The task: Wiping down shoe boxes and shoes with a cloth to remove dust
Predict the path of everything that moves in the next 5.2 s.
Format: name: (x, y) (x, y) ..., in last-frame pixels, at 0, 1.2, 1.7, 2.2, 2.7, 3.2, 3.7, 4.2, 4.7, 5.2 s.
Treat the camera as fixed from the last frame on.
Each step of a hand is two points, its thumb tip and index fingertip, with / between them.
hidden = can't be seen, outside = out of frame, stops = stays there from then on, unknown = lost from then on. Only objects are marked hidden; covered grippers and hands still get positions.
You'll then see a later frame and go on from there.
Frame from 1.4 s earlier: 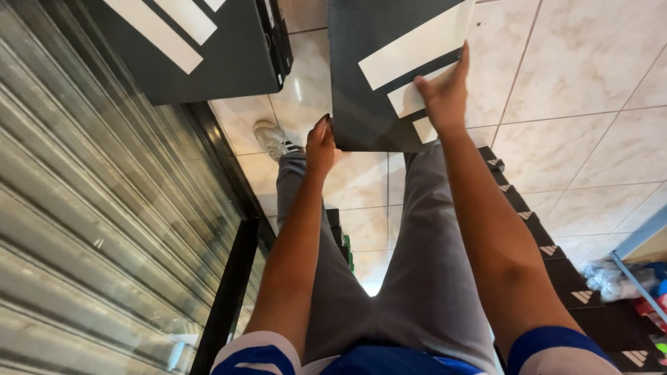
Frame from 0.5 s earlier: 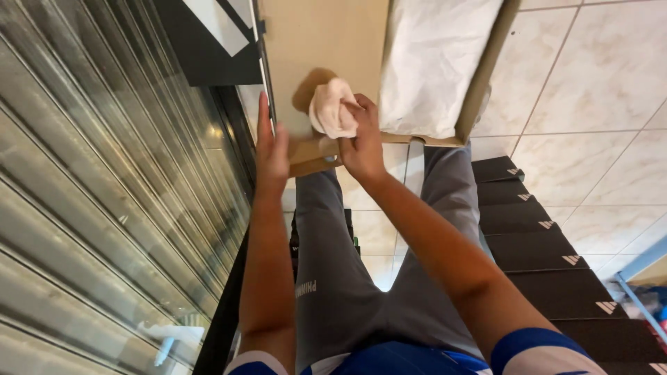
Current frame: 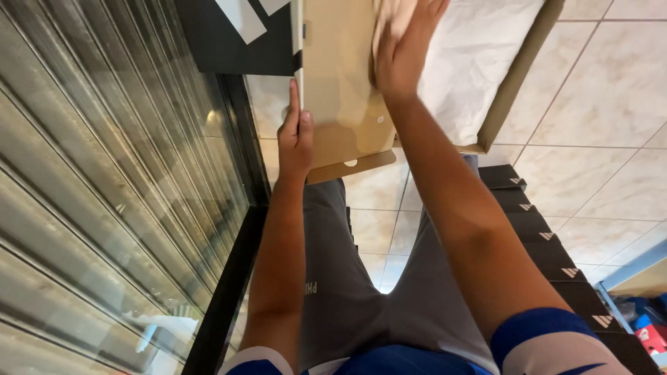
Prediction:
pale pink cloth: (390, 26) (399, 36) (380, 127) (516, 195) (553, 36) (550, 112) (496, 160) (491, 137) (461, 155) (334, 102)
black shoe box with white stripes: (427, 73) (432, 63) (442, 57) (479, 77) (485, 57) (491, 78) (423, 67) (449, 63) (392, 75) (256, 40)
left hand: (308, 117)/(294, 86) (304, 116)/(295, 87) (322, 112)/(310, 78) (436, 86)/(391, 54) (436, 83)/(404, 57) (434, 75)/(434, 33) (404, 107)/(375, 106) (385, 62)/(359, 45) (326, 78)/(289, 74) (195, 52)/(177, 47)
right hand: (395, 24)/outside (392, 56)/(427, 25) (386, 142)/(379, 125) (534, 210)/(503, 178) (546, 20)/(579, 8) (556, 78)/(584, 60) (523, 131)/(519, 128) (493, 107)/(498, 98) (460, 128)/(462, 118) (335, 72)/(350, 51)

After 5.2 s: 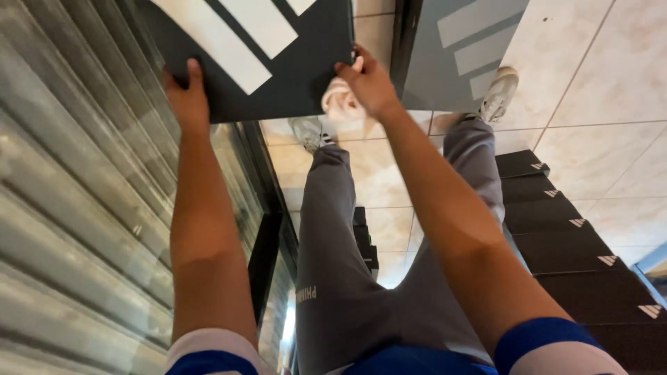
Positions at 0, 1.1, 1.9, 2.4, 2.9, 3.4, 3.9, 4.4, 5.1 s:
pale pink cloth: (342, 101) (321, 96) (495, 23) (445, 42) (439, 32) outside outside (420, 26) (510, 10)
black shoe box with white stripes: (255, 44) (231, 42) (239, 25) stops
dark shoe box with grey stripes: (461, 50) (461, 50) (461, 50) (450, 58) (452, 26) (456, 17) (463, 21) (448, 2) outside
left hand: (195, 63)/(177, 60) (161, 40)/(142, 39) (417, 83)/(389, 67) (414, 76)/(400, 58) (410, 71)/(398, 55) (405, 69)/(397, 46) (410, 62)/(399, 43) (387, 44)/(380, 21) (393, 45)/(387, 21)
right hand: (341, 69)/(355, 45) (322, 54)/(335, 36) (502, 37)/(538, 9) (444, 65)/(450, 30) (434, 59)/(444, 22) outside outside (417, 58)/(405, 31) (532, 11)/outside

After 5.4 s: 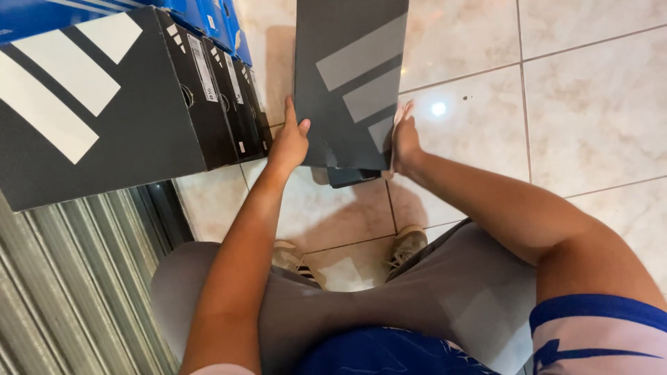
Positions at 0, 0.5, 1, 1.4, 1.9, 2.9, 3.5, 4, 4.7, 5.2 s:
pale pink cloth: (401, 117) (418, 88) (459, 81) (426, 143) (448, 106) (426, 101) (478, 58) (478, 95) (477, 131) (411, 60)
dark shoe box with grey stripes: (349, 81) (352, 97) (360, 84) (360, 83) (362, 98) (368, 95) (371, 108) (384, 114) (381, 89) (347, 123)
left hand: (304, 121)/(287, 100) (351, 168)/(364, 121) (398, 144)/(383, 103) (382, 133)/(380, 102) (358, 146)/(355, 102) (345, 123)/(304, 94) (373, 163)/(368, 166) (363, 154)/(364, 108) (357, 153)/(362, 107) (229, 84)/(216, 58)
right hand: (411, 106)/(402, 110) (415, 88)/(403, 77) (481, 54)/(466, 54) (438, 106)/(430, 118) (448, 82)/(444, 77) (432, 95)/(411, 102) (512, 54)/(507, 42) (503, 73)/(498, 72) (468, 98)/(457, 109) (444, 28)/(419, 20)

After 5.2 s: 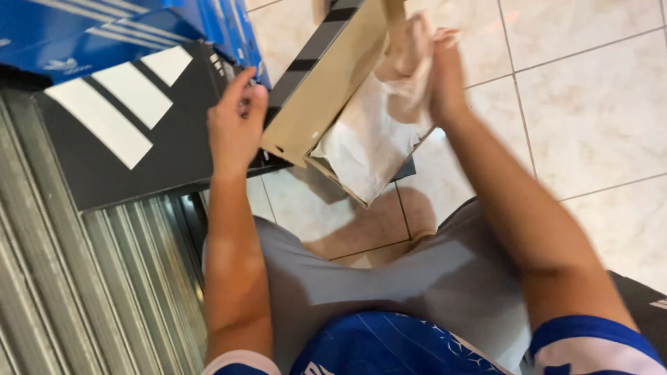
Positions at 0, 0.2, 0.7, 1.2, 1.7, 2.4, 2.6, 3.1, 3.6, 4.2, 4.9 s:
pale pink cloth: (412, 68) (337, 61) (344, 53) (348, 53) (353, 66) (396, 71) (487, 84) (507, 131) (468, 116) (497, 135) (481, 148)
dark shoe box with grey stripes: (360, 120) (374, 119) (377, 118) (378, 118) (383, 119) (368, 120) (388, 120) (407, 125) (404, 133) (388, 128) (359, 95)
left hand: (263, 92)/(253, 73) (274, 112)/(268, 82) (279, 119)/(271, 92) (281, 121)/(272, 93) (284, 118)/(274, 92) (287, 117)/(274, 88) (326, 141)/(317, 103) (351, 156)/(335, 122) (361, 160)/(355, 155) (336, 146)/(307, 118) (260, 123)/(248, 116)
right hand: (437, 39)/(416, 36) (335, 83)/(341, 51) (343, 56)/(353, 19) (356, 34)/(375, 3) (339, 81)/(357, 48) (404, 58)/(397, 59) (508, 12)/(506, 15) (472, 94)/(492, 119) (438, 95)/(445, 79) (484, 123)/(484, 125) (454, 108)/(456, 105)

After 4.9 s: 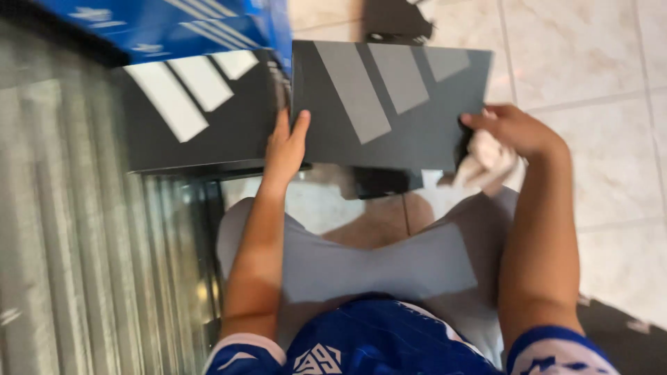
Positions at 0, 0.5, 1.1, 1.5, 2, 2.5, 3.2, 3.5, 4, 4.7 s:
pale pink cloth: (485, 159) (292, 149) (277, 159) (272, 159) (274, 157) (355, 146) (457, 101) (451, 117) (409, 144) (423, 106)
dark shoe box with grey stripes: (386, 106) (197, 97) (185, 84) (181, 84) (177, 82) (268, 95) stops
dark shoe box with grey stripes: (386, 181) (386, 181) (386, 181) (386, 181) (386, 181) (386, 181) (384, 129) (404, 131) (422, 138) (422, 135)
left hand: (309, 109)/(294, 107) (106, 124)/(104, 122) (100, 104)/(95, 103) (95, 106)/(92, 105) (89, 103)/(87, 102) (293, 138)/(295, 146) (371, 145)/(343, 137) (384, 148)/(365, 135) (381, 148)/(380, 134) (374, 136)/(372, 129)
right hand: (466, 122)/(467, 123) (259, 126)/(271, 99) (257, 116)/(269, 90) (256, 113)/(269, 92) (260, 110)/(271, 91) (370, 106)/(363, 106) (483, 84)/(491, 65) (462, 115)/(467, 97) (404, 151)/(401, 128) (417, 109)/(424, 83)

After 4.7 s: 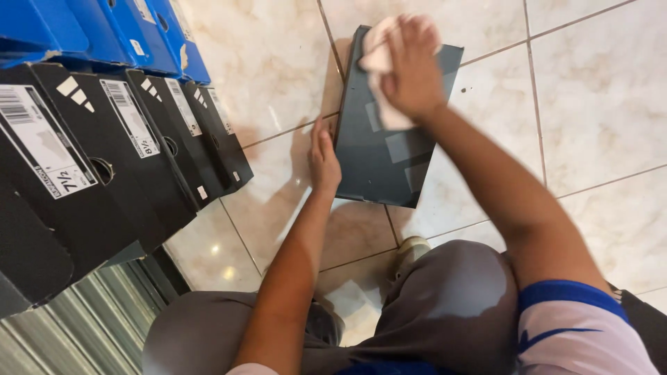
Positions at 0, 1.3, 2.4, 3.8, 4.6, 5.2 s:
pale pink cloth: (391, 68) (447, 87) (497, 121) (434, 192) (493, 128) (471, 179)
dark shoe box with grey stripes: (394, 120) (390, 116) (390, 121) (406, 109) (401, 146) (387, 131)
left hand: (325, 132)/(322, 116) (355, 137)/(336, 114) (402, 175)/(405, 153) (384, 123)/(366, 90) (384, 120)/(413, 92) (445, 128)/(442, 103)
right hand: (383, 74)/(386, 28) (454, 73)/(479, 46) (513, 117)/(533, 104) (426, 190)/(434, 168) (503, 112)/(496, 95) (468, 174)/(453, 167)

